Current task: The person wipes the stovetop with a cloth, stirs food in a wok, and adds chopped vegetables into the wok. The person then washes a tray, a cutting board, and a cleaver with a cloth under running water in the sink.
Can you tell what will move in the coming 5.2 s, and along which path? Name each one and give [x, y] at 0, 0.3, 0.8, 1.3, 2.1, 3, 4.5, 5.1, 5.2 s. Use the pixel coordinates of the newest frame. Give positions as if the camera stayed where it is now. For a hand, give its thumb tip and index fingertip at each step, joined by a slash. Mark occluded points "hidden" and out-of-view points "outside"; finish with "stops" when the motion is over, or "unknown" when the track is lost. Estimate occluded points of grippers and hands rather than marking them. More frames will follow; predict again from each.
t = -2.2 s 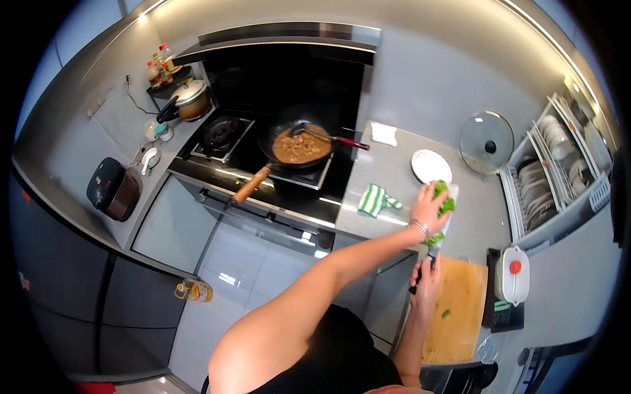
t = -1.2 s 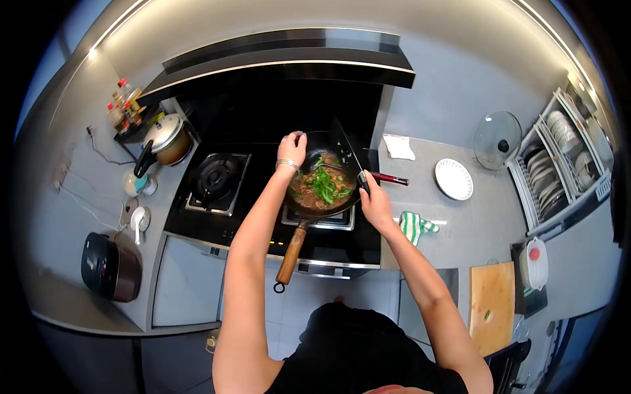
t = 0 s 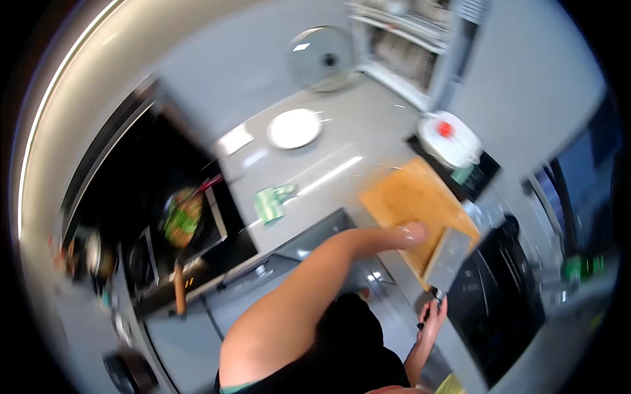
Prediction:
steel cleaver with black handle: [445, 266] [436, 248] [428, 211] [387, 204] [418, 256] [423, 231] stops
black rectangular basin tray: hidden hidden hidden [504, 338] [504, 338] [504, 338] [512, 333] [507, 318] [506, 316]
left hand: [418, 238]/[419, 235] [350, 221]/[354, 215] [161, 215]/[154, 208] [283, 236]/[287, 228] [415, 257]/[417, 254] [440, 255]/[443, 253] [486, 299]/[486, 294] [483, 303]/[476, 305] [480, 301]/[476, 298]
right hand: [435, 301]/[443, 292] [429, 279]/[433, 272] [418, 245]/[426, 236] [371, 237]/[389, 223] [415, 299]/[432, 283] [466, 281]/[470, 276] [509, 355]/[506, 348] [502, 353]/[505, 344] [497, 353]/[501, 343]

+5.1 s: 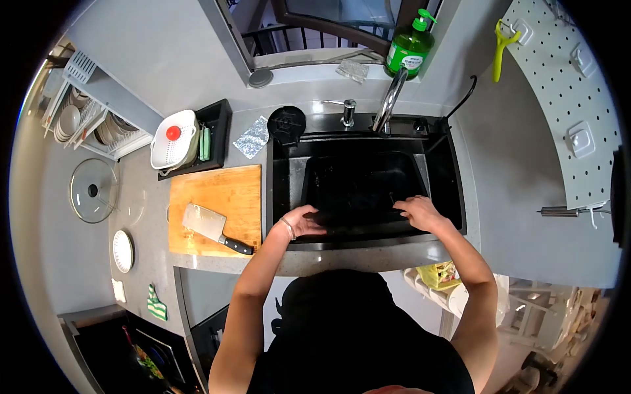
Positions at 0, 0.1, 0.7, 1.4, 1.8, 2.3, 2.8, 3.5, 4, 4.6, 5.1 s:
black rectangular basin tray: [362, 189] [359, 189] [331, 177] [342, 185] [400, 189] [360, 200] [317, 183] [376, 174] [340, 211] [317, 199] [329, 197]
left hand: [316, 210]/[322, 212] [313, 210]/[315, 208] [300, 215]/[284, 194] [301, 219]/[291, 197] [298, 213]/[295, 202] [299, 205]/[297, 207] [286, 205]/[281, 171] [353, 176]/[359, 153] [311, 238]/[317, 233] [287, 248]/[287, 230] [287, 261]/[287, 242]
right hand: [404, 216]/[396, 207] [399, 221]/[392, 209] [378, 144]/[376, 132] [390, 196]/[391, 187] [435, 206]/[438, 189] [410, 207]/[411, 196] [365, 193]/[364, 187] [418, 168]/[407, 164] [393, 197]/[389, 195] [375, 140]/[376, 140] [368, 199]/[364, 187]

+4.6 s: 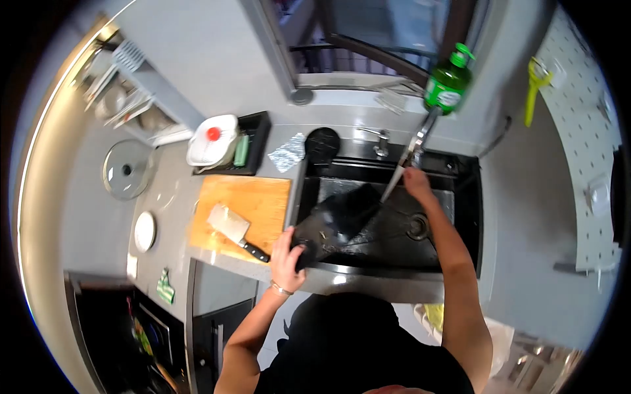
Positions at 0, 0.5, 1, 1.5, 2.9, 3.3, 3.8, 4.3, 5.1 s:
black rectangular basin tray: [338, 223] [349, 224] [366, 214] [382, 211] [260, 146] [259, 150] [249, 149] stops
black drain tray holding a white colander and tomato: [228, 143] [228, 143] [228, 143] [228, 143] [215, 133] stops
green and white striped cloth: [165, 288] [165, 288] [165, 288] [165, 288] [165, 288] [165, 288] [165, 288] [165, 288] [264, 234]
left hand: [299, 263]/[302, 247] [296, 275]/[298, 258] [281, 235]/[261, 206] [226, 162]/[228, 169] [202, 158]/[199, 165] [209, 158]/[205, 165] [204, 166]/[206, 170] [189, 251]/[185, 249] [235, 242]/[228, 229]
right hand: [404, 173]/[405, 173] [388, 230]/[387, 218] [404, 232]/[415, 225] [417, 256]/[430, 246] [255, 144]/[257, 146] [255, 147]/[258, 147] [271, 159]/[271, 160] [315, 234]/[313, 232] [250, 221]/[248, 218]

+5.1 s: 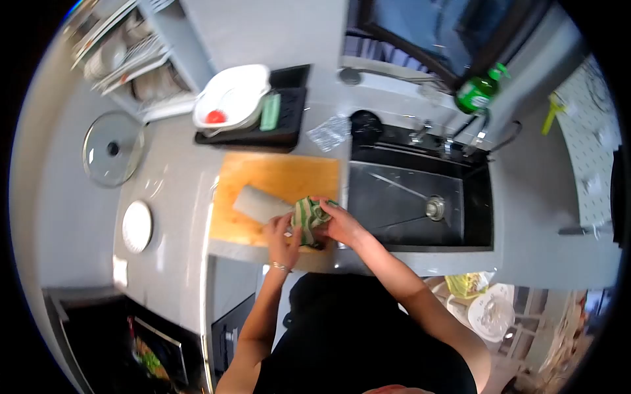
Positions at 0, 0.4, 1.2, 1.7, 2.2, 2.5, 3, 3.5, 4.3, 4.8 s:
steel cleaver with black handle: [265, 208] [271, 211] [421, 184] [437, 182] [429, 197] [431, 184] [444, 190] [433, 194] [427, 203] [320, 212]
green and white striped cloth: [310, 220] [426, 209] [440, 176] [460, 197] [468, 224] [459, 224] [466, 230] [457, 225] [467, 233] [438, 230]
left hand: [299, 229]/[290, 214] [296, 236]/[271, 231] [408, 187]/[401, 205] [426, 177]/[417, 191] [424, 185]/[412, 197] [422, 192]/[420, 180] [433, 193]/[435, 182] [424, 193]/[419, 182] [421, 198]/[410, 204] [310, 250]/[298, 244]
right hand: [324, 203]/[315, 200] [433, 205]/[435, 195] [442, 159]/[442, 153] [467, 186]/[468, 179] [483, 212]/[481, 210] [478, 215]/[476, 211] [483, 225]/[484, 221] [476, 219]/[475, 214] [482, 230]/[482, 225] [447, 220]/[450, 208]

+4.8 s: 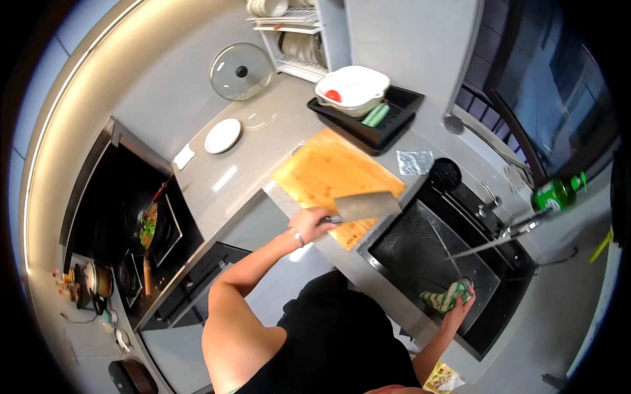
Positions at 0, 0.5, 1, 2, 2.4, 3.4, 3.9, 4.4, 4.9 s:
steel cleaver with black handle: [363, 207] [264, 158] stops
green and white striped cloth: [447, 296] [382, 242] [382, 238] [442, 293] [474, 329] [497, 336] [469, 305] [459, 294] [462, 250]
wooden cutting board: [336, 185] [336, 185] [339, 185] [391, 242] [443, 276] [468, 289] [445, 256] [427, 249] [441, 258]
left hand: [333, 226]/[329, 215] [254, 178]/[248, 175] [288, 175]/[281, 170] [333, 221]/[335, 223] [404, 240]/[405, 250] [435, 251]/[433, 263] [421, 223]/[421, 229] [412, 245]/[414, 242] [426, 261]/[431, 251]
right hand: [460, 294]/[470, 286] [388, 225]/[387, 236] [378, 216]/[393, 227] [437, 284]/[438, 279] [473, 320]/[474, 317] [495, 328]/[499, 321] [465, 299]/[469, 292] [457, 284]/[462, 279] [439, 240]/[456, 222]

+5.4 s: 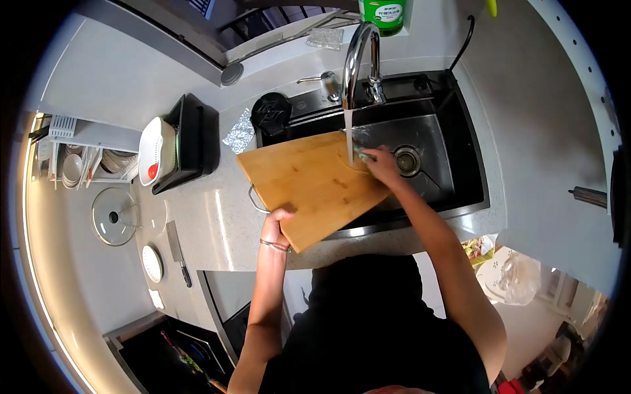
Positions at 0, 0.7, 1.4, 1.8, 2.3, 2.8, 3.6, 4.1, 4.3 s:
green and white striped cloth: [365, 157] [389, 187] [390, 199] [391, 208] [400, 205] [373, 169] [323, 186] [364, 154] [336, 166]
wooden cutting board: [314, 186] [302, 191] [334, 197] [358, 174] [324, 184] [319, 190] [339, 195] [332, 200] [341, 192]
left hand: [290, 215]/[295, 197] [267, 227]/[274, 203] [294, 224]/[322, 208] [305, 195]/[330, 190] [311, 203]/[314, 189] [299, 215]/[303, 200] [313, 220]/[315, 204] [309, 230]/[312, 206] [318, 220]/[320, 199]
right hand: [366, 161]/[364, 153] [389, 174]/[385, 168] [386, 172]/[377, 172] [406, 175]/[400, 170] [401, 198]/[395, 188] [380, 175]/[376, 168] [321, 185]/[316, 178] [354, 142]/[357, 135] [328, 170]/[326, 159]

